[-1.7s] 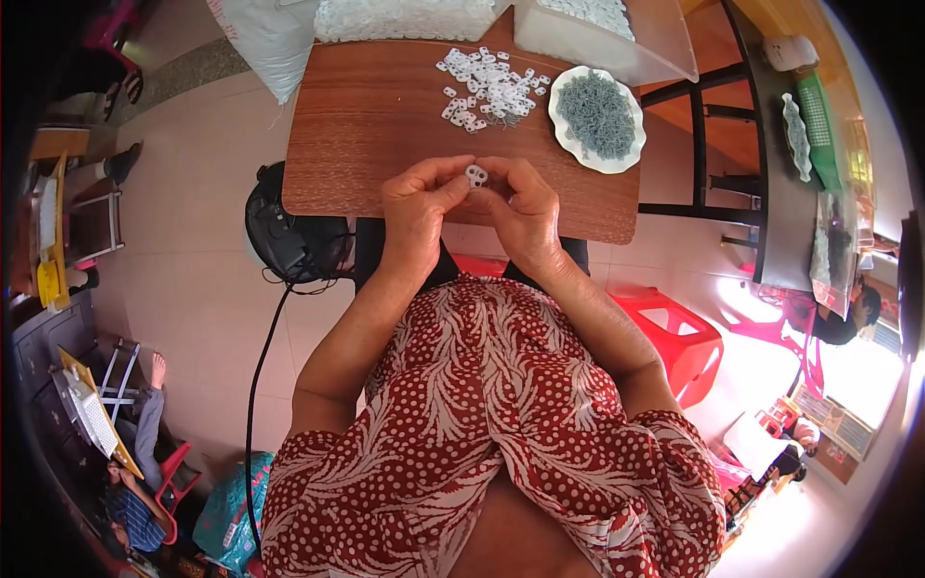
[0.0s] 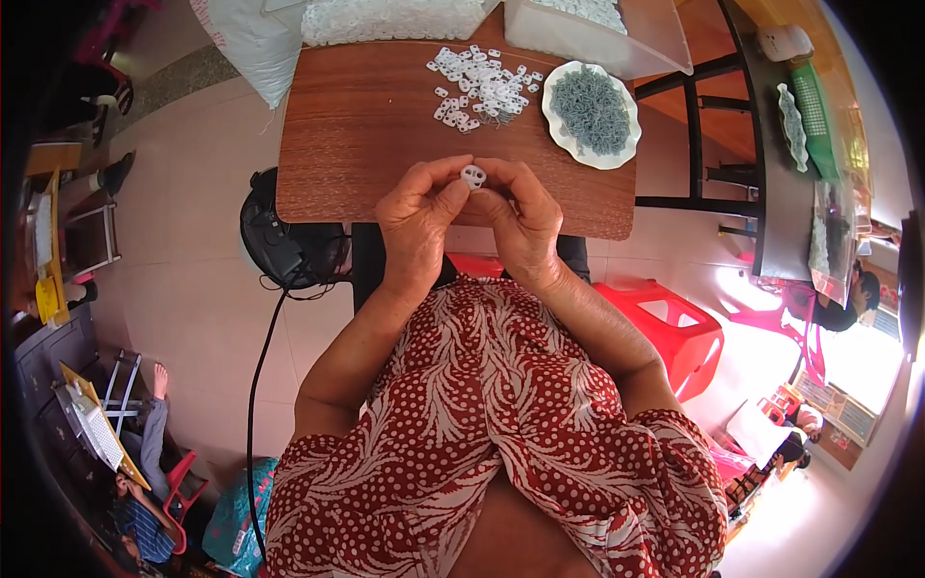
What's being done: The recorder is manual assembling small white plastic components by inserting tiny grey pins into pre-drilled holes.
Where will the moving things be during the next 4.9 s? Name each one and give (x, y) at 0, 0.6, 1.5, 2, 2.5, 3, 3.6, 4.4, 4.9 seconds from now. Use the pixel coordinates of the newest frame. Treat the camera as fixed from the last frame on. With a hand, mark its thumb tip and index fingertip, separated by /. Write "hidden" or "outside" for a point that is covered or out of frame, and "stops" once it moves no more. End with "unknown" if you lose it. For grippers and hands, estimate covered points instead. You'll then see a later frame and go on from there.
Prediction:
white plastic two-piece assembly: (473, 176) (476, 183) (472, 172) (463, 169) (512, 100) hidden hidden hidden hidden
small white plastic piece with holes: hidden hidden hidden hidden hidden hidden hidden (409, 105) (444, 142)
left hand: (460, 181)/(462, 162) (468, 192)/(469, 170) (461, 179)/(465, 158) (450, 173)/(457, 160) (419, 147)/(420, 130) (433, 67)/(420, 59) (417, 73)/(413, 67) (409, 105)/(402, 108) (446, 141)/(440, 135)
right hand: (482, 191)/(480, 167) (486, 191)/(485, 167) (475, 179)/(483, 156) (472, 170)/(475, 157) (523, 102)/(527, 93) (573, 2)/outside (503, 139)/(504, 130) (501, 121)/(504, 121) (498, 137)/(497, 130)

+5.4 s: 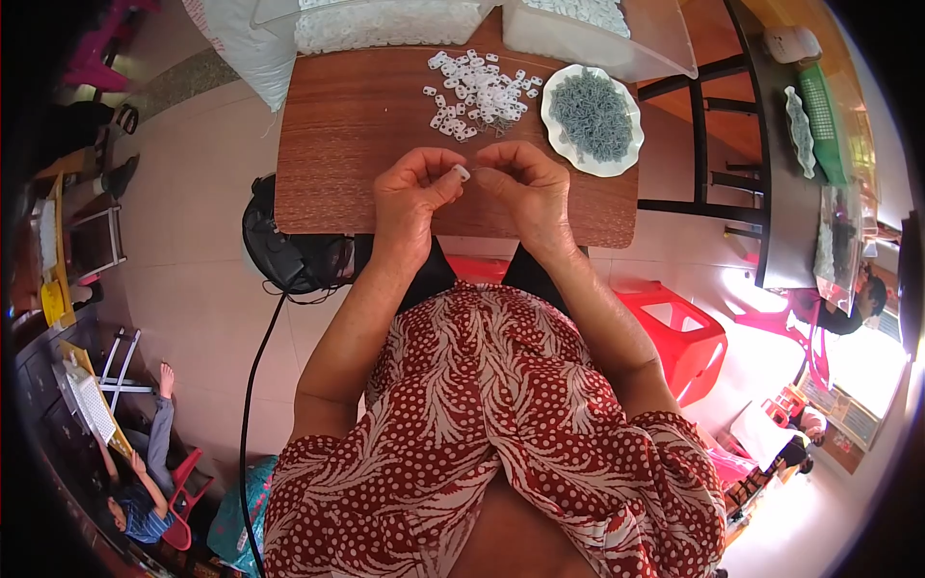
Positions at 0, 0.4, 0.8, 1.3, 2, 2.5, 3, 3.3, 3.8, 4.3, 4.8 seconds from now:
small white plastic piece with holes: (461, 173) (459, 175) (457, 183) (447, 184) (450, 190) (452, 193) (449, 186) (451, 188) (441, 188) (443, 191) (417, 168)
tiny grey pin: (474, 168) (466, 173) (462, 182) (460, 191) (461, 190) (458, 194) (459, 187) (459, 189) (451, 188) (451, 189) (427, 165)
left hand: (457, 171)/(455, 156) (457, 175)/(458, 161) (450, 183)/(456, 172) (444, 183)/(447, 180) (447, 188)/(451, 187) (453, 195)/(456, 192) (449, 185)/(454, 184) (450, 194)/(453, 190) (437, 186)/(444, 185) (442, 188)/(448, 189) (416, 168)/(421, 169)
right hand: (482, 175)/(482, 158) (472, 181)/(472, 167) (468, 184)/(468, 174) (468, 194)/(468, 186) (467, 195)/(469, 176) (464, 199)/(465, 179) (472, 190)/(470, 181) (470, 192)/(469, 186) (460, 192)/(455, 185) (460, 191)/(459, 191) (481, 115)/(481, 109)

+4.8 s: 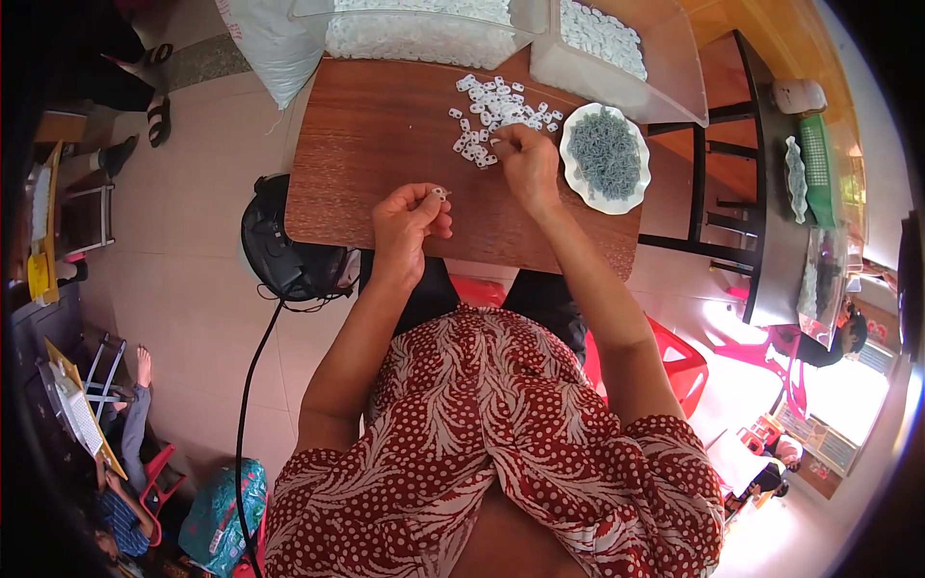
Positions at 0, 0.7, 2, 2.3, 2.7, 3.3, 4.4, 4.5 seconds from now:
small white plastic piece with holes: (438, 194) (431, 196) (474, 207) (475, 219) (474, 222) hidden (477, 224) (479, 224)
tiny grey pin: (448, 192) (440, 194) (484, 208) (485, 218) (482, 218) (478, 216) hidden hidden
small white plastic piece with holes: hidden hidden (499, 203) (496, 205) (492, 210) (485, 211) (480, 218) (482, 220)
left hand: (437, 194)/(441, 196) (428, 191)/(432, 195) (470, 205)/(474, 203) (474, 215)/(477, 211) (471, 218)/(473, 215) unknown
right hand: (502, 147)/(502, 141) (480, 112)/(474, 107) (504, 211)/(501, 195) (507, 208)/(501, 198) (505, 211)/(497, 205) (496, 212)/(493, 205) (493, 225)/(488, 214) (494, 226)/(489, 215)

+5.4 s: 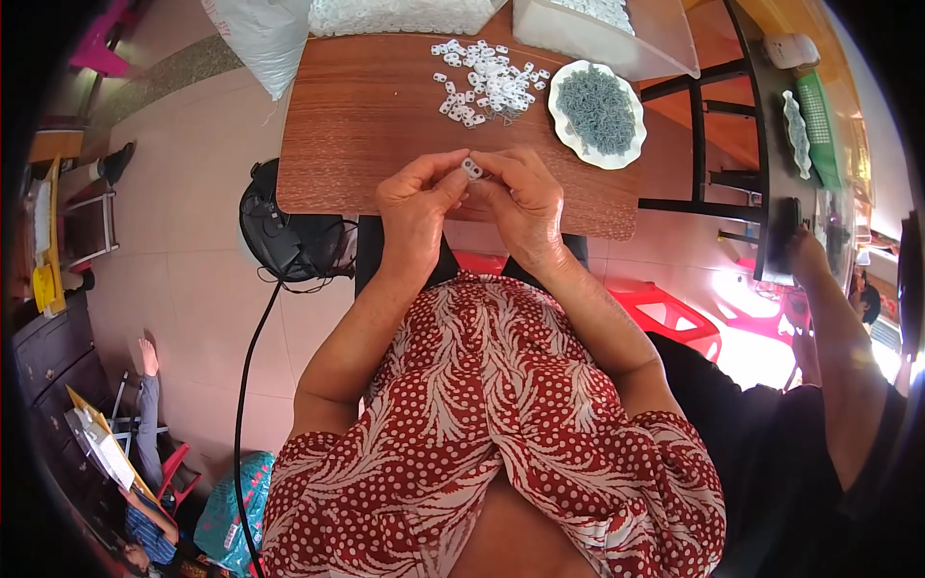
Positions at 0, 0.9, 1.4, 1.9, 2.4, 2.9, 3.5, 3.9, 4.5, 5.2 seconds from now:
left hand: (464, 171)/(465, 152) (468, 173)/(468, 148) (466, 183)/(469, 150) (466, 186)/(469, 153) (460, 183)/(460, 158) (454, 179)/(457, 154) (468, 194)/(467, 166) (468, 191)/(470, 165) (468, 193)/(470, 166) (463, 184)/(472, 165)
right hand: (479, 182)/(479, 155) (491, 173)/(487, 153) (493, 175)/(485, 158) (489, 180)/(480, 167) (487, 172)/(479, 161) (467, 195)/(473, 163) (477, 201)/(485, 172) (476, 204)/(484, 171) (480, 198)/(489, 172) (480, 186)/(485, 166)

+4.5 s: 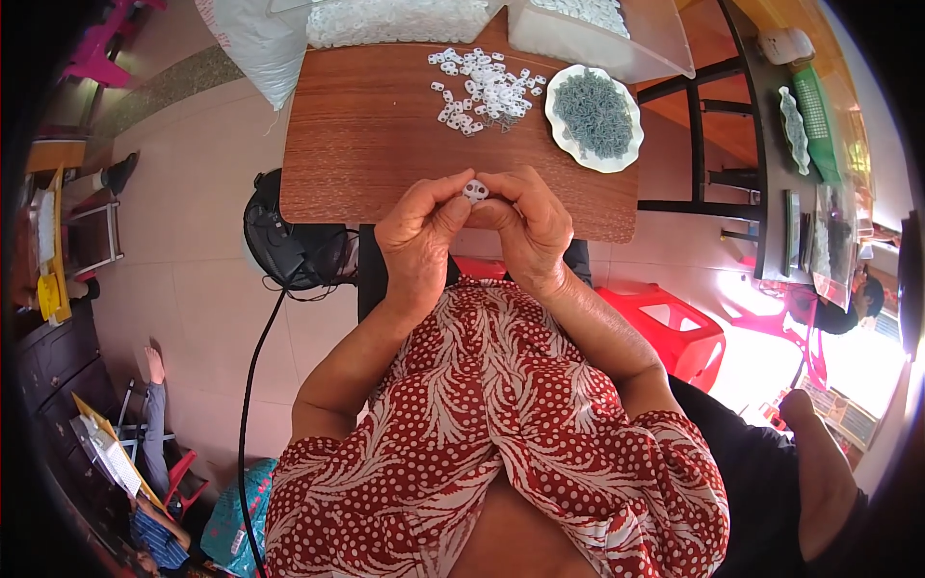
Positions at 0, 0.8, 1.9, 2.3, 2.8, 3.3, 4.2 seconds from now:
small white plastic piece with holes: (474, 194) (472, 190) (572, 54) hidden hidden hidden hidden
small white plastic piece with holes: (476, 188) (473, 184) (573, 50) hidden hidden hidden hidden
small white plastic piece with holes: (437, 87) (437, 87) (437, 87) (438, 88) (432, 91) (464, 152) (456, 175)
left hand: (466, 200)/(467, 175) (461, 192)/(469, 174) (420, 129)/(424, 116) (430, 99)/(438, 85) (428, 92)/(426, 91) (461, 150)/(459, 141) (450, 168)/(451, 171)
right hand: (478, 205)/(486, 180) (478, 193)/(482, 174) (573, 63)/(577, 50) (600, 1)/outside (568, 85)/(563, 73) (474, 153)/(470, 146) (514, 143)/(513, 139)

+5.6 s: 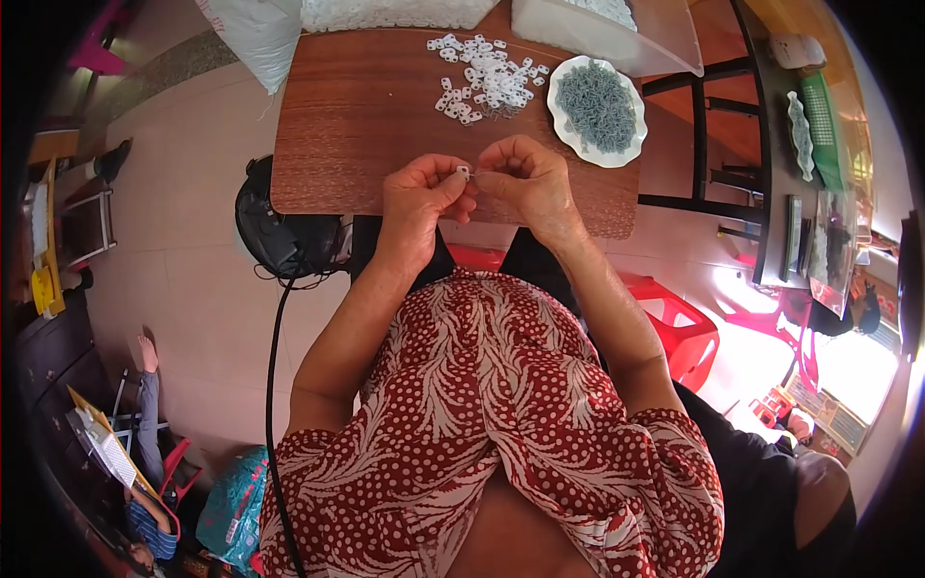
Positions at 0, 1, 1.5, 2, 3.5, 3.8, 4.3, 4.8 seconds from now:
small white plastic piece with holes: (464, 172) (460, 181) (459, 183) (459, 183) (425, 156) (424, 150) (422, 138) (457, 160)
tiny grey pin: (473, 175) (469, 185) (468, 185) (468, 187) (435, 158) (435, 152) (435, 141) (467, 157)
small white plastic piece with holes: hidden hidden hidden hidden hidden hidden (464, 101) (477, 148)
left hand: (462, 171)/(466, 169) (461, 179)/(466, 180) (461, 182)/(467, 182) (460, 184)/(467, 180) (421, 155)/(427, 157) unknown
right hand: (481, 177)/(484, 161) (479, 185)/(483, 170) (476, 186)/(481, 173) (479, 183)/(481, 176) (473, 80)/(479, 76) (471, 75)/(472, 68) (467, 107)/(468, 94) (490, 151)/(481, 138)

